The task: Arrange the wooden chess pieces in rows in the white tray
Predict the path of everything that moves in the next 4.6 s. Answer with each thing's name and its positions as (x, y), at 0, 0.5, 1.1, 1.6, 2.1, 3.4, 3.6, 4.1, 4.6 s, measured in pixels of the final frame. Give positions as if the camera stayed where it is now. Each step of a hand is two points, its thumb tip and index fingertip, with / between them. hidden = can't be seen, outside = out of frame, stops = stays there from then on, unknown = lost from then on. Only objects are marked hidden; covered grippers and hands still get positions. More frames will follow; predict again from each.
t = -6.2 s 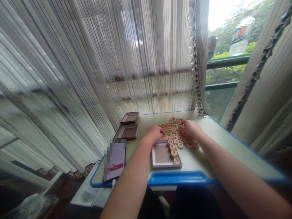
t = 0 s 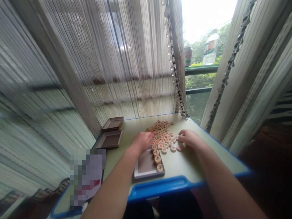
white square tray: (149, 163) (152, 168) (153, 169) (153, 169) (155, 167) (150, 163) (150, 163) (154, 167) (150, 164)
left hand: (156, 133)/(152, 142) (156, 132)/(153, 141) (152, 129)/(154, 133) (156, 145)/(155, 140) (150, 158)/(148, 155) (163, 177)/(160, 169) (163, 176)/(160, 169) (158, 162)/(154, 159) (151, 129)/(153, 128)
right hand: (180, 138)/(178, 137) (173, 134)/(171, 132) (166, 131)/(166, 128) (160, 150)/(161, 143) (166, 155)/(164, 148) (166, 171)/(163, 162) (166, 171)/(164, 161) (169, 159)/(167, 154) (169, 127)/(168, 123)

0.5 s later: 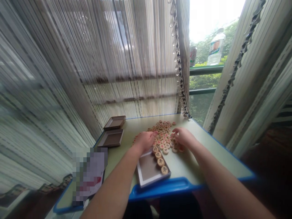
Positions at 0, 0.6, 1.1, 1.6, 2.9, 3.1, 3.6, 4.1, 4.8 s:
left hand: (157, 132)/(155, 141) (154, 130)/(155, 133) (158, 145)/(157, 141) (151, 158)/(150, 155) (164, 178)/(161, 169) (164, 177)/(161, 169) (160, 163)/(156, 159) (153, 129)/(155, 128) (155, 128)/(157, 128)
right hand: (175, 134)/(172, 132) (167, 132)/(167, 129) (162, 151)/(163, 144) (167, 156)/(166, 148) (167, 172)/(165, 162) (167, 172)/(165, 162) (170, 160)/(168, 154) (171, 127)/(170, 123) (170, 130)/(169, 130)

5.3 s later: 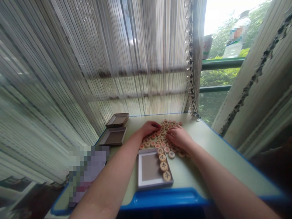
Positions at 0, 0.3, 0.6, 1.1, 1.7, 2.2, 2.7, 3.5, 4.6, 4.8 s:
left hand: (160, 130)/(162, 128) (159, 127)/(160, 124) (155, 122)/(157, 120) (153, 120)/(152, 119) (153, 118)/(151, 120) (165, 128)/(165, 127) (166, 133)/(168, 132) (165, 128)/(165, 125) (165, 131)/(165, 129) (164, 130)/(164, 128)
right hand: (167, 134)/(166, 134) (166, 133)/(164, 128) (165, 133)/(165, 133) (166, 135)/(163, 133) (166, 134)/(165, 131) (172, 131)/(172, 132) (173, 132)/(171, 131) (166, 135)/(165, 134) (179, 128)/(179, 130) (185, 132)/(186, 134)

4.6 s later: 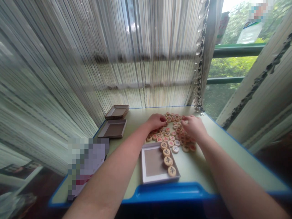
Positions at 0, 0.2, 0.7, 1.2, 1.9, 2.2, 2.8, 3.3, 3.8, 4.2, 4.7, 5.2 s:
left hand: (167, 124)/(166, 122) (165, 123)/(166, 121) (158, 120)/(160, 119) (160, 121)/(161, 120) (162, 122)/(163, 121) (162, 122)/(162, 121) (166, 124)/(166, 122) (166, 125)/(167, 124) (166, 127)/(167, 124) (167, 128)/(168, 124) (167, 128)/(168, 124) (160, 128)/(165, 128)
right hand: (181, 121)/(181, 123) (187, 125)/(188, 128) (189, 126)/(186, 127) (187, 134)/(188, 137) (183, 141)/(183, 136) (183, 143)/(182, 140) (182, 141)/(183, 140) (181, 143)/(183, 141) (180, 135)/(182, 135) (177, 126)/(177, 124) (179, 127)/(179, 127) (188, 141)/(184, 138)

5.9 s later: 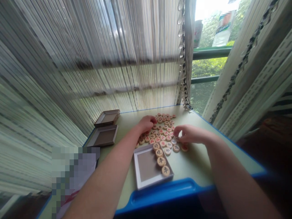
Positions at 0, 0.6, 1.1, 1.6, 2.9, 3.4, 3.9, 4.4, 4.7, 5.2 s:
left hand: (151, 125)/(156, 123) (152, 125)/(157, 123) (152, 125)/(157, 123) (157, 122)/(160, 121) (143, 144)/(145, 141) (139, 141)/(138, 141) (140, 139)/(138, 139) (147, 136)/(146, 137) (154, 135)/(152, 139) (154, 135)/(152, 140)
right hand: (182, 141)/(175, 137) (175, 133)/(178, 132) (180, 133)/(177, 131) (176, 128)/(175, 125) (166, 134)/(164, 135) (167, 134)/(166, 136) (168, 134)/(167, 135) (174, 151)/(170, 148) (171, 150)/(170, 146) (175, 145)/(169, 142)

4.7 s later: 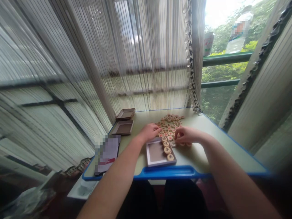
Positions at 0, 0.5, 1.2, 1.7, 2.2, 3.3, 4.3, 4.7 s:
left hand: (162, 129)/(160, 133) (163, 129)/(160, 134) (164, 130)/(161, 135) (163, 130)/(161, 134) (163, 134)/(162, 135) (166, 155)/(167, 129) (159, 123)/(163, 119) (159, 121)/(161, 118)
right hand: (176, 142)/(176, 140) (180, 139)/(175, 137) (186, 136)/(186, 135) (187, 137)/(184, 137) (186, 138)/(184, 136) (184, 137)/(183, 135) (177, 123)/(176, 123) (178, 121)/(177, 121)

